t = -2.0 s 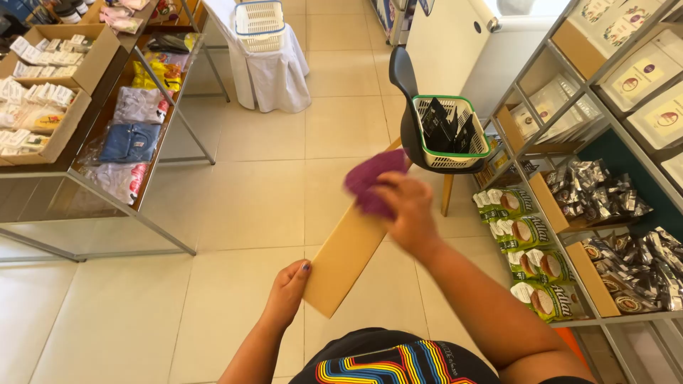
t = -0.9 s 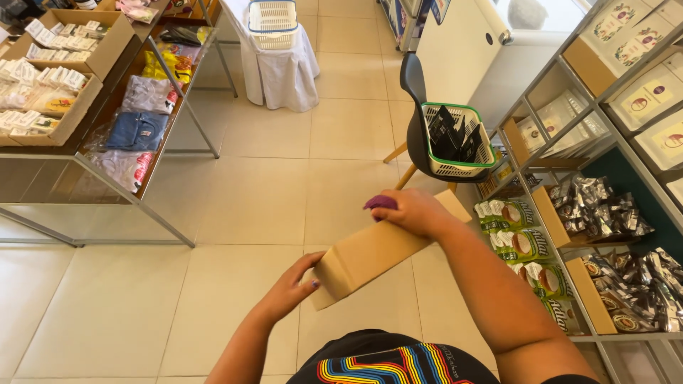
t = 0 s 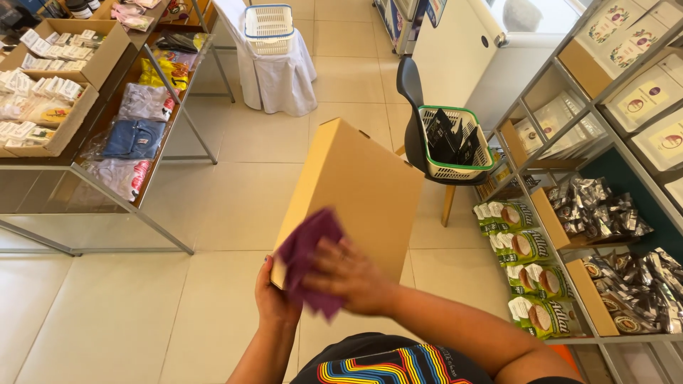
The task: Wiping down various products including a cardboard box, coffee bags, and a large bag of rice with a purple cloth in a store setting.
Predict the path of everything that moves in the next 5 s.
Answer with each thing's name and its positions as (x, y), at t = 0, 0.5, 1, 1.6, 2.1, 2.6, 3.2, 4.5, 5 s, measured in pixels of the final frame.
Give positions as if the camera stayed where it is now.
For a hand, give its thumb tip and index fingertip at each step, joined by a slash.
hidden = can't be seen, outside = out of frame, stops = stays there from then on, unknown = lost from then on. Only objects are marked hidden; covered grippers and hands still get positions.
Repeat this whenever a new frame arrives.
shallow cardboard box: (354, 203) (355, 223) (359, 246) (351, 240) (349, 245) (353, 238) (363, 259) (358, 213) (345, 247)
purple cloth: (313, 259) (436, 204) (436, 199) (444, 196) (362, 210) (430, 212) (407, 216) (344, 248) (421, 186)
left hand: (268, 258)/(285, 245) (270, 268)/(290, 258) (304, 265)/(295, 233) (312, 275)/(286, 233) (331, 280)/(301, 238) (291, 258)/(284, 233) (301, 265)/(297, 245) (273, 260)/(298, 251) (319, 285)/(312, 296)
right hand: (327, 290)/(306, 278) (424, 205)/(408, 201) (423, 231)/(415, 200) (457, 201)/(446, 178) (385, 236)/(374, 208) (430, 219)/(414, 216) (397, 223)/(417, 228) (349, 296)/(351, 285) (422, 184)/(419, 170)

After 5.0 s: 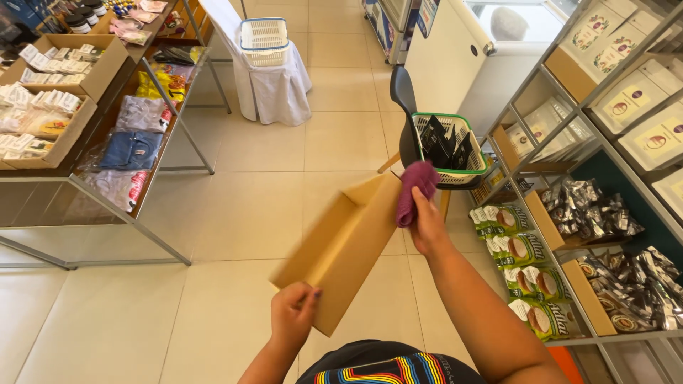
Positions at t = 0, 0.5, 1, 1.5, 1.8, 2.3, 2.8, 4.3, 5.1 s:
shallow cardboard box: (344, 251) (325, 202) (298, 224) (318, 248) (353, 265) (342, 272) (312, 267) (333, 243) (349, 237)
purple cloth: (416, 189) (426, 209) (415, 211) (304, 267) (323, 277) (299, 270) (290, 293) (362, 168) (305, 219)
left hand: (318, 289)/(312, 300) (313, 280)/(304, 266) (265, 276)/(244, 259) (275, 288)/(256, 272) (292, 294)/(274, 272) (286, 310)/(264, 289) (271, 310)/(245, 298) (287, 276)/(264, 256) (304, 283)/(268, 251)
right hand: (417, 187)/(414, 173) (410, 220)/(407, 208) (423, 214)/(414, 208) (376, 212)/(376, 196) (325, 327)/(298, 317) (300, 304)/(280, 284) (307, 315)/(289, 286) (378, 183)/(371, 157) (314, 262)/(305, 224)

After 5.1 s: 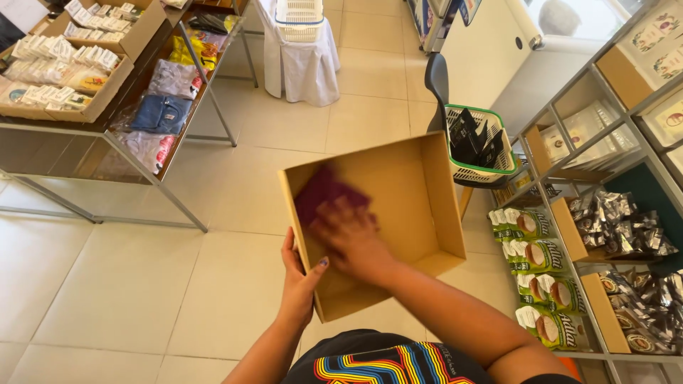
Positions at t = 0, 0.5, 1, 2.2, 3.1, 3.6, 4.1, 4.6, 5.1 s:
shallow cardboard box: (374, 222) (347, 221) (366, 230) outside outside outside outside outside outside
purple cloth: (329, 201) (317, 249) (341, 270) outside outside outside outside outside outside
left hand: (325, 262)/(291, 228) (310, 260)/(277, 238) (321, 260)/(297, 236) outside/(548, 359) (507, 357)/(510, 353) (567, 362)/(567, 355) (582, 353)/(586, 348) (573, 351)/(592, 349) (577, 354)/(604, 345)
right hand: (335, 244)/(330, 205) (332, 285)/(319, 261) (349, 294)/(350, 285) outside outside outside outside outside outside

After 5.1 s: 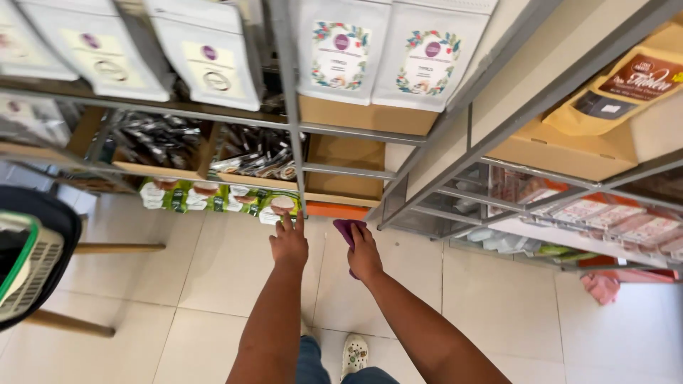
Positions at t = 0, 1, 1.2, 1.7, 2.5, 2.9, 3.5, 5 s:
purple cloth: (349, 235) (44, 285) (40, 281) (57, 249) outside outside outside outside
left hand: (302, 242)/(298, 213) (55, 292)/(29, 274) (23, 295)/outside (25, 285)/outside outside outside outside outside
right hand: (352, 250)/(353, 224) (40, 290)/(37, 279) (29, 281)/(12, 268) (46, 249)/(47, 242) outside outside outside outside

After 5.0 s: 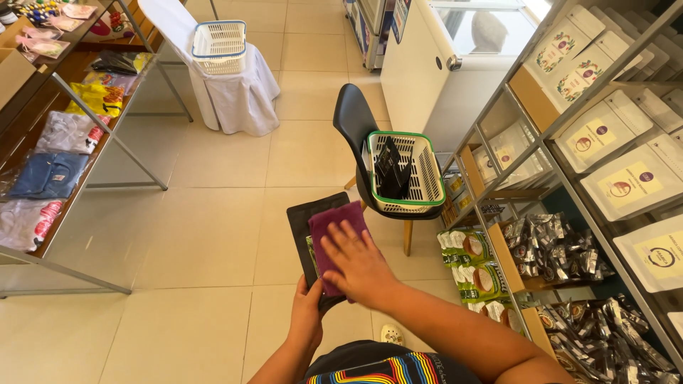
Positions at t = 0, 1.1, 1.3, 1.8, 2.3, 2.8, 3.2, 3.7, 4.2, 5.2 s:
purple cloth: (338, 240) (358, 241) (357, 242) (354, 244) (382, 240) (442, 217) (464, 181) (436, 131) (450, 106) (431, 90)
black Kape Adlai pouch: (320, 247) (329, 247) (326, 248) (324, 246) (352, 236) (411, 211) (429, 180) (405, 126) (407, 122) (410, 132)
left hand: (321, 276)/(323, 264) (321, 269)/(296, 241) (315, 268)/(299, 243) (308, 258)/(302, 246) (335, 243)/(331, 233) (393, 213)/(389, 203) (411, 183)/(407, 174) (388, 127)/(387, 122) (393, 119)/(393, 116) (400, 131)/(402, 126)
right hand: (326, 275)/(325, 238) (349, 234)/(346, 220) (348, 234)/(343, 220) (346, 234)/(343, 216) (377, 227)/(376, 211) (439, 206)/(439, 192) (463, 173)/(462, 162) (434, 123)/(438, 117) (440, 112)/(460, 101) (414, 104)/(429, 83)

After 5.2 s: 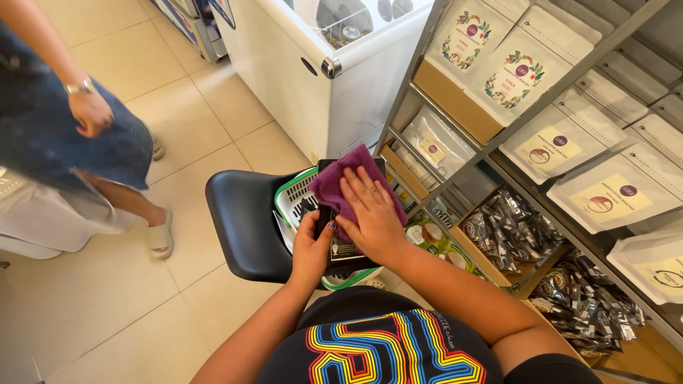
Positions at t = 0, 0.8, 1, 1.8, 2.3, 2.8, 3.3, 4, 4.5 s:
purple cloth: (350, 187) (327, 210) (339, 197) (350, 193) (385, 199) (387, 225) (334, 217) (316, 223) (315, 210)
black Kape Adlai pouch: (344, 222) (360, 208) (352, 212) (348, 215) (344, 216) (352, 215) (330, 216) (322, 221) (320, 223)
left hand: (330, 228)/(329, 218) (330, 228)/(329, 216) (332, 226)/(329, 215) (331, 227)/(330, 218) (325, 222)/(323, 213) (328, 223)/(328, 214) (318, 221)/(334, 208) (293, 231)/(328, 222) (297, 228)/(328, 222)
right hand: (339, 219)/(343, 178) (329, 248)/(328, 205) (334, 236)/(342, 192) (343, 222)/(351, 181) (384, 195)/(373, 189) (378, 215)/(372, 209) (338, 251)/(346, 215) (317, 257)/(321, 211) (311, 255)/(309, 210)

